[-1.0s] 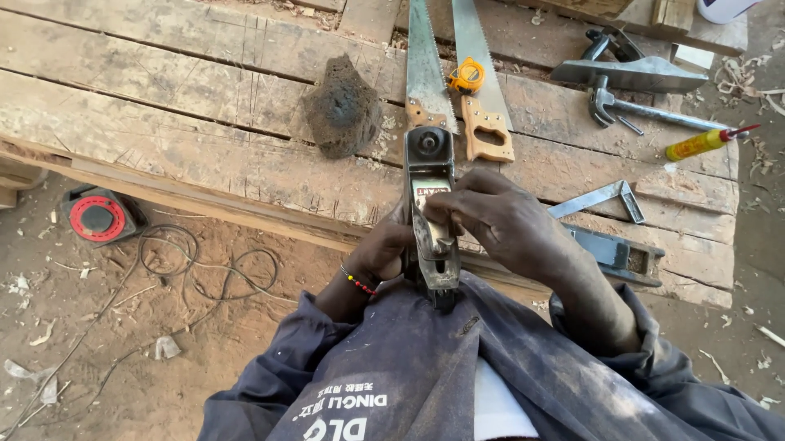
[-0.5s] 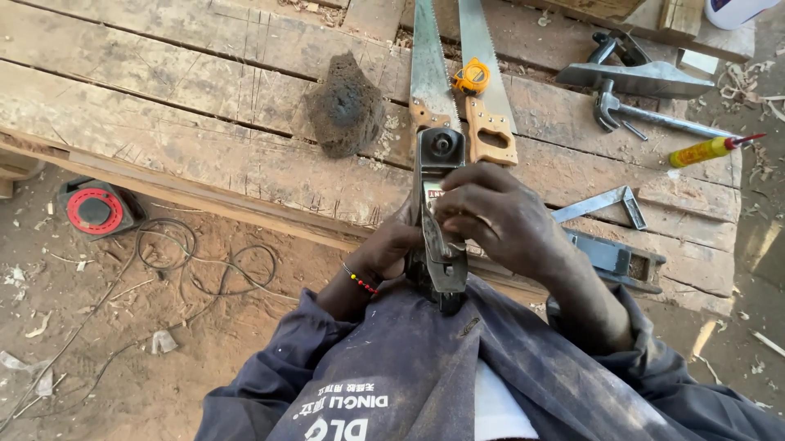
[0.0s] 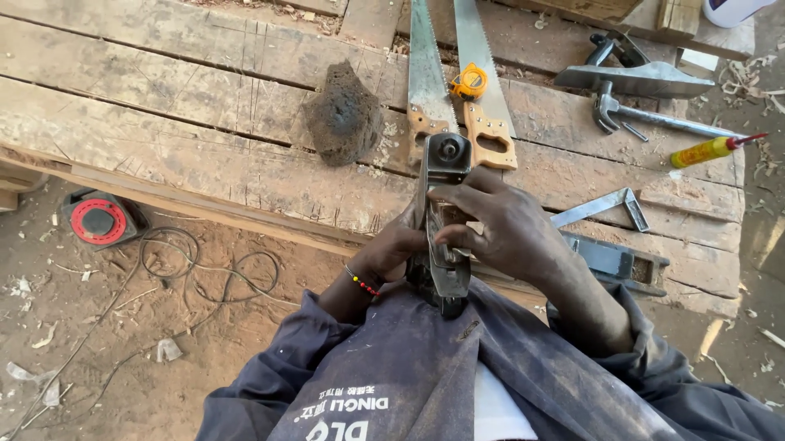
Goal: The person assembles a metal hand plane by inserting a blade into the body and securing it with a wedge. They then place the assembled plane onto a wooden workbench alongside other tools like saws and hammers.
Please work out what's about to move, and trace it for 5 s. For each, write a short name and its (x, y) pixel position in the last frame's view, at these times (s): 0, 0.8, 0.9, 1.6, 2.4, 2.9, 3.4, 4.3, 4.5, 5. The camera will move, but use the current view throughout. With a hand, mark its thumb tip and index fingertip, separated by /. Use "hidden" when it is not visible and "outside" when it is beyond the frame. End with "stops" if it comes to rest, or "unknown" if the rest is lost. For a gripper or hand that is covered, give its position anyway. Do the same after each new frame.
metal hand plane with black knob: (444, 220) (448, 219) (449, 220) (448, 224) (454, 228) (439, 202) (438, 187) (442, 187) stops
left hand: (447, 243)/(456, 196) (450, 239)/(458, 197) (453, 239)/(460, 195) (451, 249)/(457, 209) (459, 239)/(464, 191) (453, 225)/(435, 172) (452, 221)/(412, 162) (452, 223)/(418, 163) (453, 224)/(418, 163) (456, 224)/(425, 163)
right hand: (435, 234)/(429, 187) (456, 225)/(441, 197) (453, 230)/(438, 198) (462, 233)/(436, 221) (447, 228)/(443, 197) (514, 177)/(481, 170) (465, 208)/(470, 223) (458, 201)/(454, 226) (464, 203)/(457, 229) (469, 207)/(464, 226)

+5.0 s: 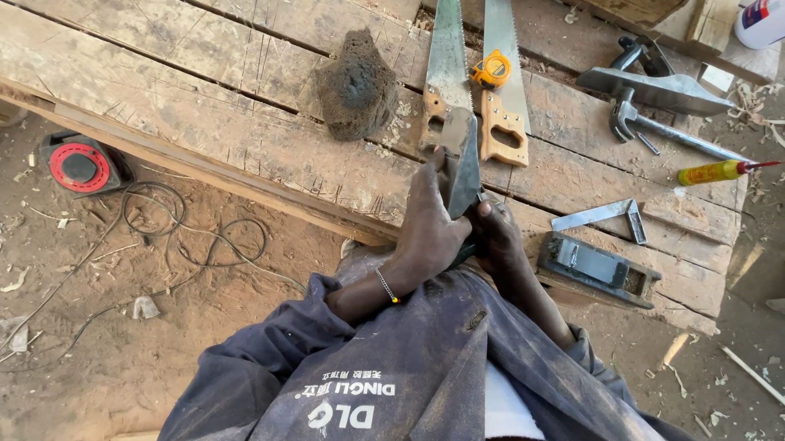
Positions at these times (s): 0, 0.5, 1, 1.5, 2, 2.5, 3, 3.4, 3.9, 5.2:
left hand: (468, 221)/(443, 153) (473, 218)/(437, 156) (473, 212)/(444, 148) (473, 206)/(446, 142) (466, 207)/(452, 156) (469, 209)/(428, 146) (467, 210)/(440, 151) (466, 210)/(437, 149) (467, 209)/(436, 147) (470, 211)/(442, 145)
right hand: (481, 204)/(473, 223) (483, 199)/(472, 223) (481, 204)/(462, 207) (479, 195)/(475, 212) (477, 196)/(467, 208) (479, 204)/(465, 205) (476, 197)/(461, 201) (476, 203)/(464, 205) (470, 197)/(457, 200) (476, 203)/(467, 207)

